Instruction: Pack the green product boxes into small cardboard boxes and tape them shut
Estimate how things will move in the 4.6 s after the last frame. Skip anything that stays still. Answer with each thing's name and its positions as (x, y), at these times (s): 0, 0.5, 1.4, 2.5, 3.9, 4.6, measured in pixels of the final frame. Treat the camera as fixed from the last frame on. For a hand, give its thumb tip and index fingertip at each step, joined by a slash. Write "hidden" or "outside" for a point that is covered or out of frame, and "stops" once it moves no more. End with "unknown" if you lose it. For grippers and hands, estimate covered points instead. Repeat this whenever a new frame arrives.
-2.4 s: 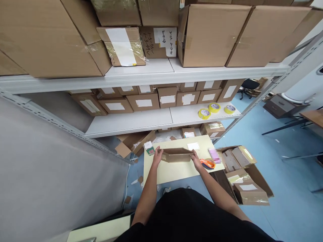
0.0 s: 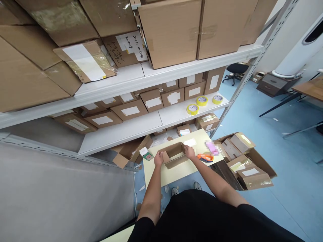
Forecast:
small cardboard box: (175, 155) (175, 154) (175, 156) (175, 155) (175, 161) (178, 163)
orange and blue tape dispenser: (205, 158) (205, 158) (205, 158) (205, 158) (204, 155) (194, 144)
right hand: (182, 146)/(182, 148) (186, 146)/(185, 149) (182, 154)/(186, 148) (183, 152)/(185, 147) (204, 158)/(205, 155) (194, 147)/(193, 144)

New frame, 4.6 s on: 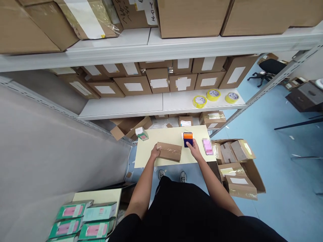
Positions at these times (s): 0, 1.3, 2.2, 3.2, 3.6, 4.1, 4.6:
small cardboard box: (169, 152) (175, 151) (175, 153) (175, 155) (175, 155) (175, 154) (172, 155)
orange and blue tape dispenser: (188, 139) (184, 150) (184, 152) (171, 147) stops
left hand: (162, 147)/(159, 144) (169, 145)/(165, 141) (177, 141)/(176, 145) (162, 144)/(162, 149) (163, 145)/(163, 150) (164, 150)/(164, 152) (166, 154)/(167, 147)
right hand: (187, 142)/(187, 139) (183, 152)/(182, 149) (183, 155)/(181, 150) (170, 148)/(175, 149) stops

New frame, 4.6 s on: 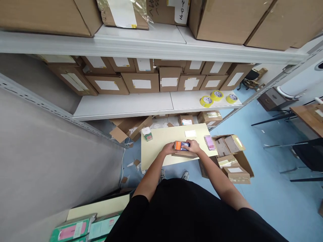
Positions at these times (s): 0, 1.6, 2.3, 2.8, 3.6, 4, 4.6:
small cardboard box: (184, 152) (187, 148) (188, 147) (189, 147) (176, 145) (178, 140) (179, 141)
orange and blue tape dispenser: (181, 146) hidden (199, 146) (202, 147) stops
left hand: (179, 151)/(177, 145) (178, 150)/(178, 140) (179, 150)/(178, 140) (180, 144)/(179, 141) (170, 152)/(168, 147) (170, 149)/(166, 140) (175, 143)/(175, 140)

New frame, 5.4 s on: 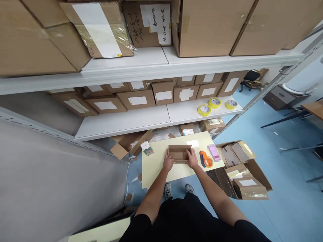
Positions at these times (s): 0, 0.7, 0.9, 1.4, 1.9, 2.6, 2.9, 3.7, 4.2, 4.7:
small cardboard box: (179, 154) (179, 166) (176, 182) outside outside outside outside outside outside outside
left hand: (174, 162)/(175, 162) (180, 185)/(182, 182) (176, 199)/(179, 195) outside outside outside outside outside outside outside
right hand: (185, 161)/(187, 150) (179, 157)/(175, 155) (173, 170)/(174, 170) outside outside outside outside outside outside outside

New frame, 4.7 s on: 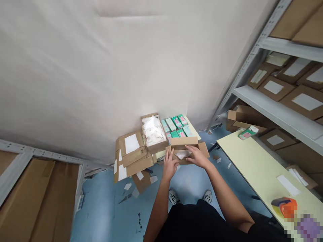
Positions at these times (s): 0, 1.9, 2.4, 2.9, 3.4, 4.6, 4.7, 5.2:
small cardboard box: (185, 152) (265, 149) (265, 149) (265, 149) (266, 149) (244, 150) (234, 148) (173, 155)
green product box: (248, 133) (242, 127) (251, 127) (263, 151) (258, 154) (237, 152) (228, 150) (173, 157)
white packing strips: (183, 155) (260, 153) (260, 153) hidden hidden hidden hidden hidden
left hand: (177, 164)/(179, 163) (249, 123)/(245, 120) (251, 117)/(248, 114) (263, 142)/(259, 137) (247, 154)/(253, 149) (226, 156)/(226, 156) (218, 156)/(218, 156) (169, 167)/(170, 167)

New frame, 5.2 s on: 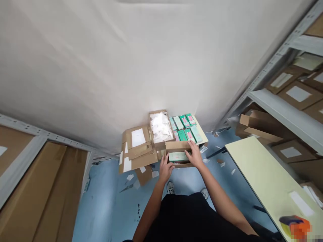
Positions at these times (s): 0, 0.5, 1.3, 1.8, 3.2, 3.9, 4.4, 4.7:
small cardboard box: (179, 155) (165, 151) (162, 149) (160, 152) (277, 184) (285, 164) (277, 165) (277, 167)
green product box: (178, 157) (166, 152) (163, 150) (162, 152) (269, 184) (279, 166) (272, 165) (273, 169)
white packing strips: hidden hidden (157, 125) (160, 126) (269, 182) (280, 165) (272, 164) (273, 167)
left hand: (173, 166)/(174, 166) (161, 162)/(162, 163) (158, 161)/(160, 161) (155, 163)/(158, 163) (249, 180)/(250, 181) (263, 164)/(263, 164) (259, 158)/(262, 155) (250, 162)/(262, 161)
right hand: (186, 151)/(186, 141) (160, 136)/(158, 129) (159, 128)/(156, 126) (163, 128)/(160, 128) (291, 195)/(297, 188) (296, 182)/(304, 179) (286, 190)/(297, 197) (285, 185)/(292, 194)

